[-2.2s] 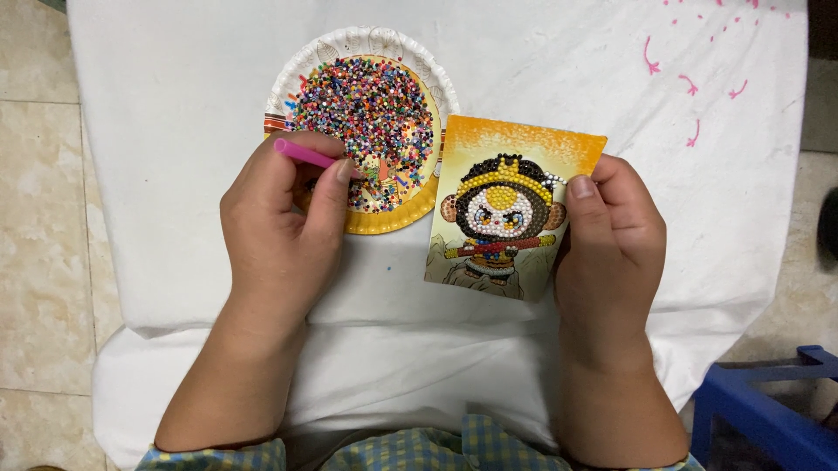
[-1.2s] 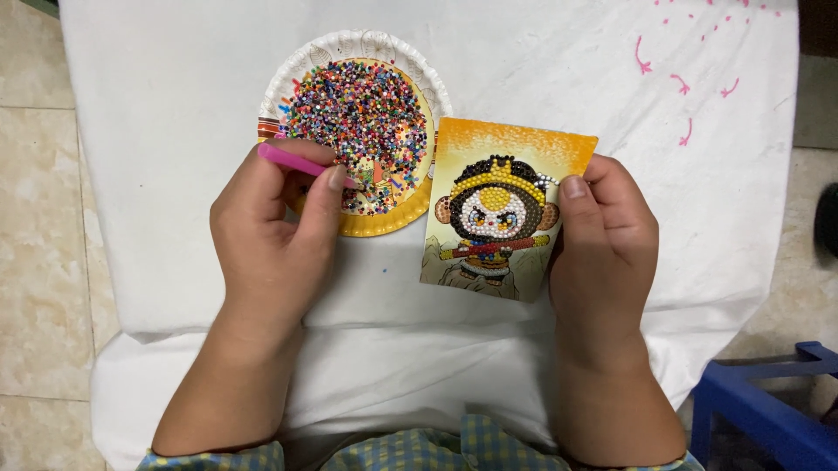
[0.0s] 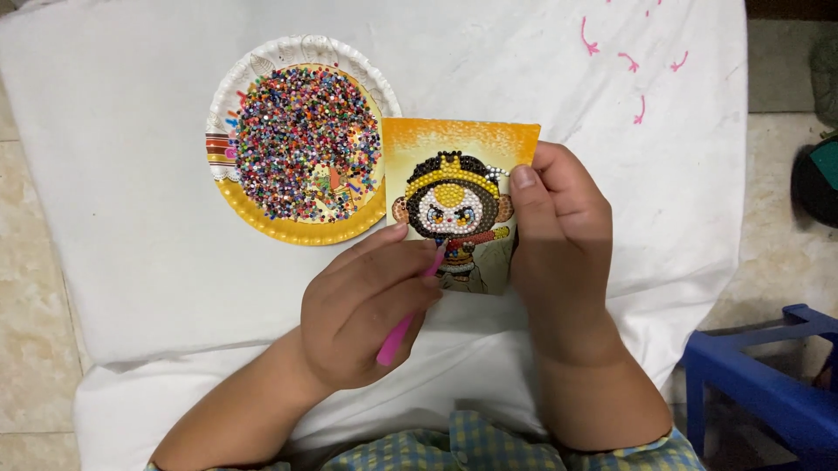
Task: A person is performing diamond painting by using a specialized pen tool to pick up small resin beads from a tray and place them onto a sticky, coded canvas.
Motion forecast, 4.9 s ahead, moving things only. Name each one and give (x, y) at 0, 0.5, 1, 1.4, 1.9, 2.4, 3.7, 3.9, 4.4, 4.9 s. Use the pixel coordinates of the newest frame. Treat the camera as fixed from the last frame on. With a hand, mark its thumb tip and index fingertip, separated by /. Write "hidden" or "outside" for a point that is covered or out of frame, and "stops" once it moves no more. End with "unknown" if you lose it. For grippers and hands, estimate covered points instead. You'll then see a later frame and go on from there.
pink diamond painting pen: (411, 305) (417, 300) (275, 227) (229, 162) (236, 169) (261, 174) (315, 182) (305, 180) (313, 182) (305, 183)
left hand: (420, 295)/(435, 288) (426, 292)/(437, 284) (305, 227)/(299, 214) (255, 162)/(248, 146) (265, 176)/(258, 159) (290, 188)/(291, 176) (329, 181)/(337, 169) (320, 179)/(329, 166) (327, 181)/(336, 172) (320, 182)/(333, 173)
right hand: (519, 172)/(494, 161) (519, 170)/(493, 163) (520, 171)/(495, 160) (524, 170)/(504, 160) stops

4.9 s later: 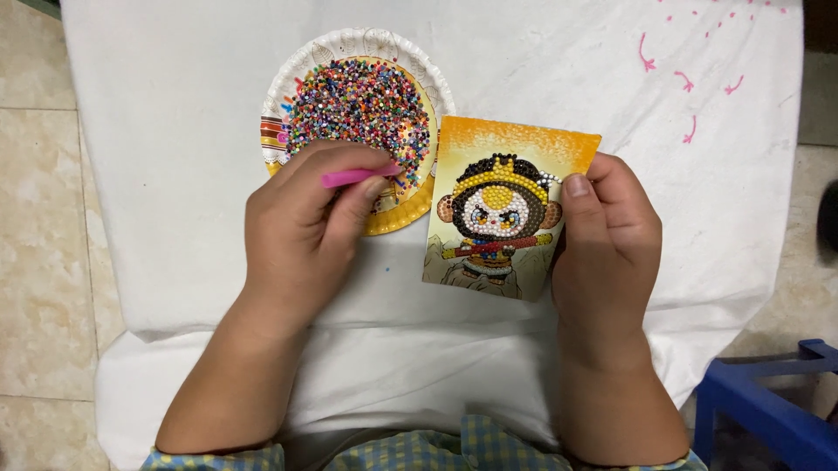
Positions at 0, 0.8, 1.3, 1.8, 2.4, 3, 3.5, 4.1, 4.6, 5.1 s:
pink diamond painting pen: (360, 174) (459, 297) (435, 290) (313, 149) (344, 173) (354, 175) (341, 173) (341, 175) (337, 172) (349, 177)
monkey diamond painting card: (504, 207) (499, 211) (499, 210) (509, 200) (509, 180) stops
left hand: (375, 175)/(388, 167) (472, 297)/(479, 281) (440, 299)/(462, 273) (320, 150)/(333, 143) (365, 177)/(377, 169) (372, 178)/(379, 173) (363, 176)/(368, 171) (367, 182)/(369, 173) (359, 174)/(360, 168) (369, 178)/(376, 176)
right hand: (575, 181)/(555, 166) (568, 182)/(544, 173) (567, 183)/(544, 168) (587, 177)/(565, 156) (577, 134)/(573, 134) stops

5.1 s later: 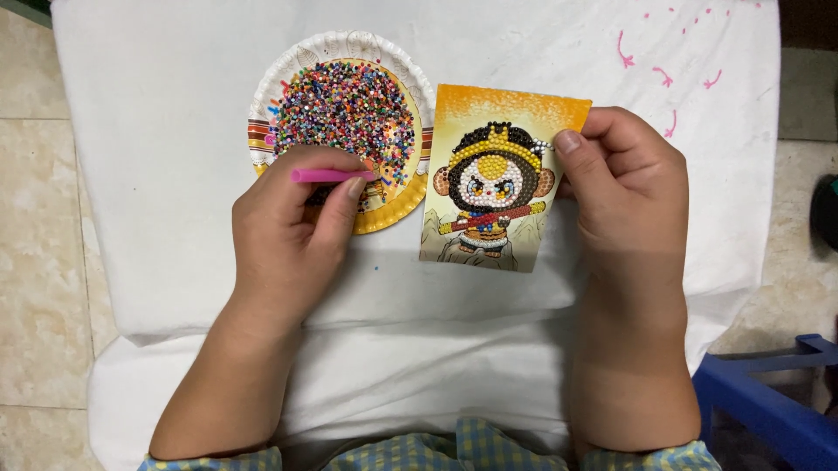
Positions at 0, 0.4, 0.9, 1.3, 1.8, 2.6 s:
pink diamond painting pen: (334, 175) (326, 175) (324, 176) (417, 267) (471, 281) (472, 274)
left hand: (354, 176)/(361, 174) (348, 176)/(352, 174) (348, 178)/(350, 178) (419, 273)/(443, 257) (469, 279)/(491, 263) (466, 273)/(490, 257)

